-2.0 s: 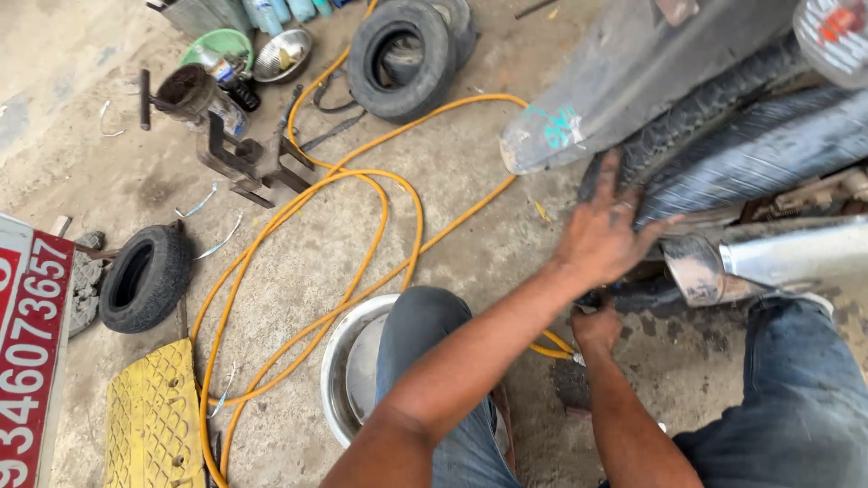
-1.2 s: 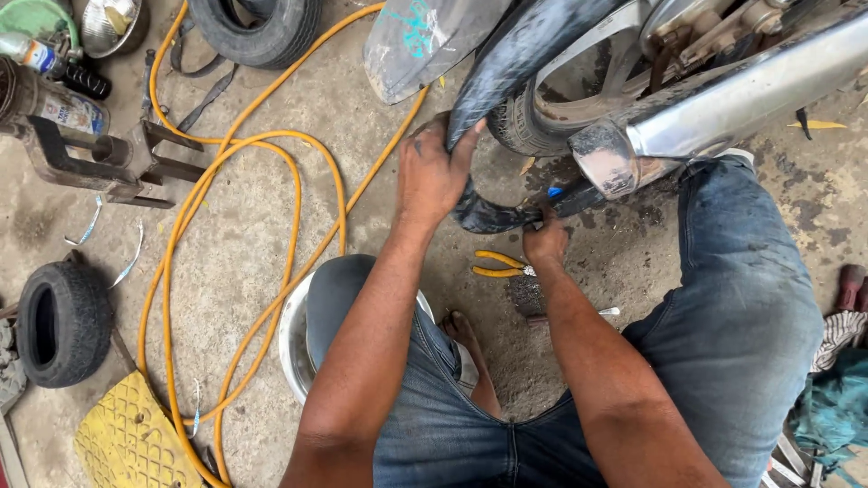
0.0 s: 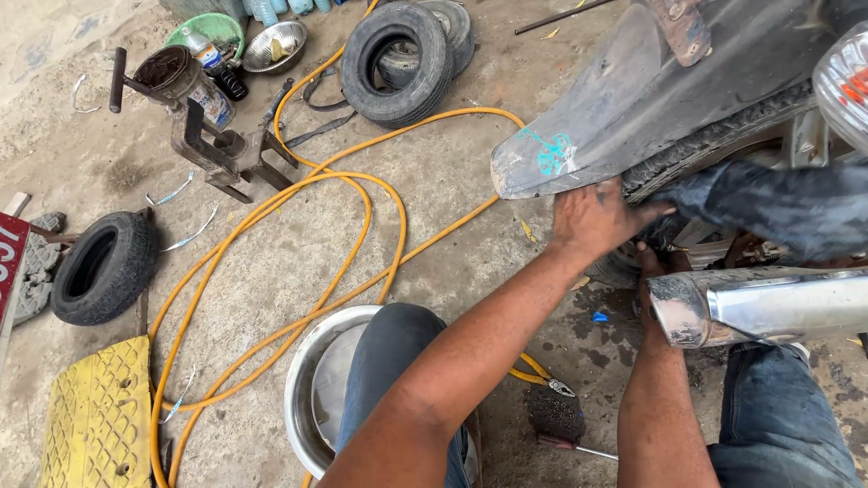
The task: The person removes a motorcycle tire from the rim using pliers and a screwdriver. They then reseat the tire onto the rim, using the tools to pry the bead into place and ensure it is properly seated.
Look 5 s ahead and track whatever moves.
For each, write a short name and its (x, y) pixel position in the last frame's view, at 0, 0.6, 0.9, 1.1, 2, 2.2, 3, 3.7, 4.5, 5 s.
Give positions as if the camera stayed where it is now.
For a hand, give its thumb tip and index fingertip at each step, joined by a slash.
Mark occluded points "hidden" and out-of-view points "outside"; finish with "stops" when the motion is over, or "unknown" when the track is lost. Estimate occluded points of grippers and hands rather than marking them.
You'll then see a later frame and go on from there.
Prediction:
black rubber inner tube: (766, 203) (765, 181) (757, 188) (757, 206) (701, 225) (694, 239) (711, 250) (729, 242) stops
motorcycle rear tire on its wheel: (671, 163) (654, 160) (635, 178) (635, 178) (618, 211) (620, 223) (615, 241) (626, 237) (617, 245) (623, 245)
left hand: (670, 215)/(613, 162) (618, 237)/(573, 184) (594, 314)/(579, 304) (587, 276)/(637, 256) (614, 270)/(630, 255) (619, 268)/(645, 254) (613, 389)/(626, 364) (652, 286)/(578, 264) (642, 284)/(580, 253) (645, 284)/(582, 251)
right hand: (642, 253)/(656, 246) (586, 289)/(634, 262) (588, 280)/(626, 254) (580, 288)/(623, 252) (624, 298)/(639, 289) (656, 308)/(655, 308) (644, 317)/(657, 302) (637, 276)/(634, 279) (645, 277)/(640, 277) (641, 277)/(637, 272)

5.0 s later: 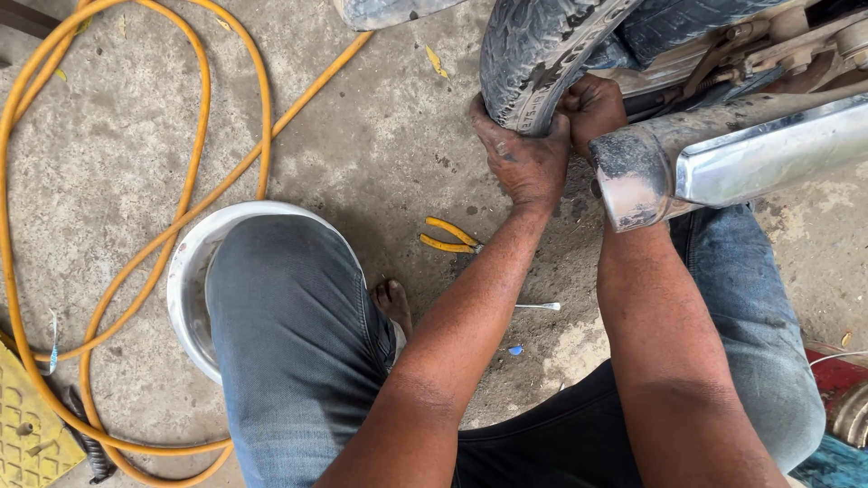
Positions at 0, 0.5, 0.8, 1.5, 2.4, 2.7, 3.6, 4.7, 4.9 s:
black rubber inner tube: (658, 27) (629, 61) (629, 42) (604, 50) (633, 27) (644, 9) (601, 24) outside outside
motorcycle rear tire on its wheel: (536, 61) (528, 80) (522, 71) (506, 66) (512, 19) (480, 20) outside outside outside
left hand: (561, 118)/(475, 97) (555, 122)/(474, 94) (553, 128)/(473, 99) (546, 119)/(472, 86) (550, 121)/(477, 89) (547, 119)/(464, 94) (548, 125)/(468, 101) (456, 32)/(479, 43) (458, 38)/(481, 48)
right hand: (561, 101)/(555, 97) (576, 94)/(571, 104) (554, 115)/(573, 73) (524, 104)/(556, 62) (545, 106)/(562, 96) (551, 102)/(569, 103) (540, 119)/(556, 94) (527, 84)/(563, 39) (529, 81)/(571, 29)

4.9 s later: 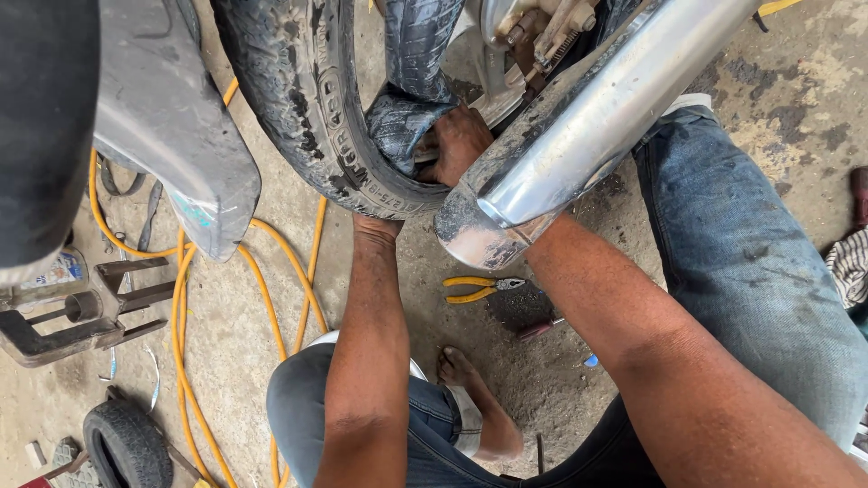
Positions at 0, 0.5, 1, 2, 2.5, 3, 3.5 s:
black rubber inner tube: (414, 75) (410, 84) (423, 77) (344, 107) (464, 232) stops
motorcycle rear tire on its wheel: (309, 108) (303, 111) (319, 101) (261, 162) (319, 185) (319, 185) (288, 154)
left hand: (362, 157)/(390, 144) (377, 186)/(366, 175) (440, 153)/(367, 187) (343, 218)/(323, 197) (311, 225)/(322, 173) (312, 212)/(330, 158) (310, 214)/(326, 172)
right hand: (424, 155)/(421, 102) (421, 143)/(432, 105) (442, 136)/(443, 114) (496, 184)/(508, 156) unknown

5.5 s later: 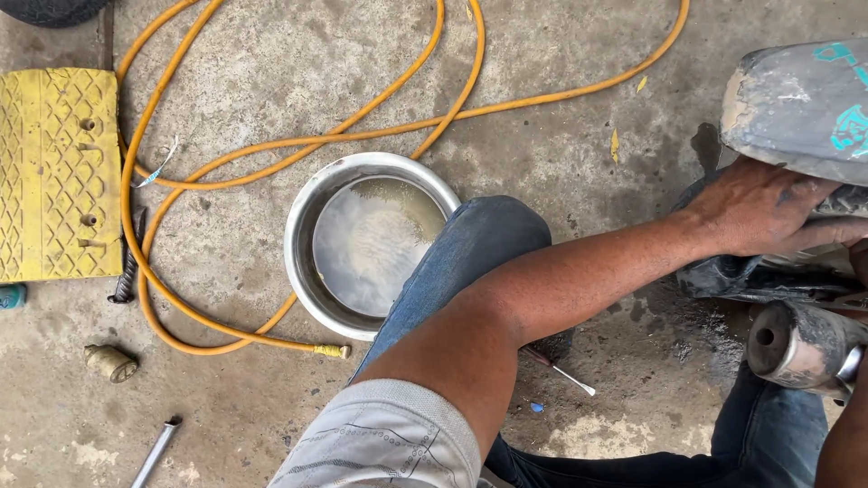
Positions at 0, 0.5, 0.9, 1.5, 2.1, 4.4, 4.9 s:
black rubber inner tube: (746, 279) (746, 279) (746, 279) (746, 279) (745, 300) hidden (821, 315)
motorcycle rear tire on its wheel: (827, 210) (857, 209) (857, 217) (850, 211) (811, 242) hidden (833, 199)
left hand: (842, 236)/(855, 161) (851, 244)/(853, 152) (847, 251)/(858, 155) (835, 249)/(846, 155) (823, 267)/(819, 206) (592, 228)/(585, 206) (683, 251)/(686, 195)
right hand: outside/(864, 174) outside outside outside/(861, 188) (828, 229)/(793, 219) unknown

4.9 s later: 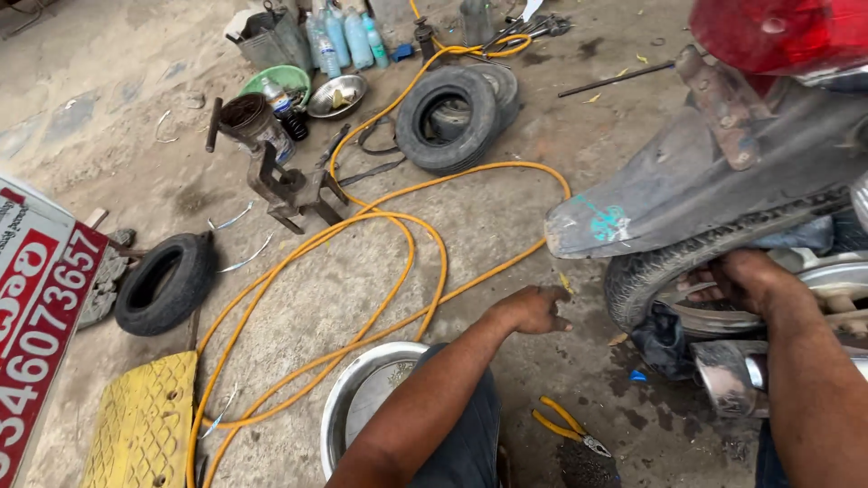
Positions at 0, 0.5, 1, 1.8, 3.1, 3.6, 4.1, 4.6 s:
black rubber inner tube: (660, 339) (745, 369) (764, 382) (764, 368) (754, 370) (768, 380) outside outside
motorcycle rear tire on its wheel: (658, 264) (733, 283) (723, 290) (692, 262) (700, 261) (719, 281) (695, 285) (695, 288)
left hand: (572, 330)/(564, 292) (711, 332)/(681, 281) (721, 339)/(690, 271) (698, 322)/(673, 245) (699, 324)/(672, 251) (715, 338)/(684, 262) (708, 342)/(678, 262) (708, 345)/(680, 261)
right hand: (726, 258)/(701, 266) (767, 287)/(744, 302) (777, 286)/(758, 310) (777, 276)/(753, 294) (763, 272)/(744, 290) (770, 281)/(750, 303) (775, 282)/(760, 311) (768, 290)/(762, 315)

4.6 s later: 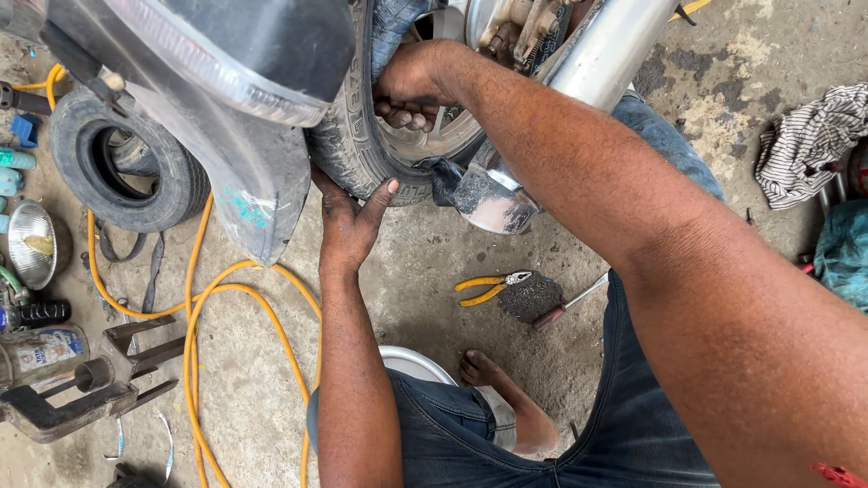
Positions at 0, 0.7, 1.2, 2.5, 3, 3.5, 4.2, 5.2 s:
black rubber inner tube: (396, 27) (378, 30) (392, 30) hidden (387, 120) (395, 135) (387, 173) (359, 160)
motorcycle rear tire on its wheel: (350, 142) (336, 148) (346, 152) (341, 119) (342, 119) (329, 124) (328, 150) (317, 137)
left hand: (397, 184)/(305, 150) (385, 189)/(298, 156) (389, 191)/(304, 154) (409, 200)/(357, 164) (320, 153)/(302, 133) (335, 169)/(297, 146) (347, 184)/(295, 154) (381, 200)/(321, 164)

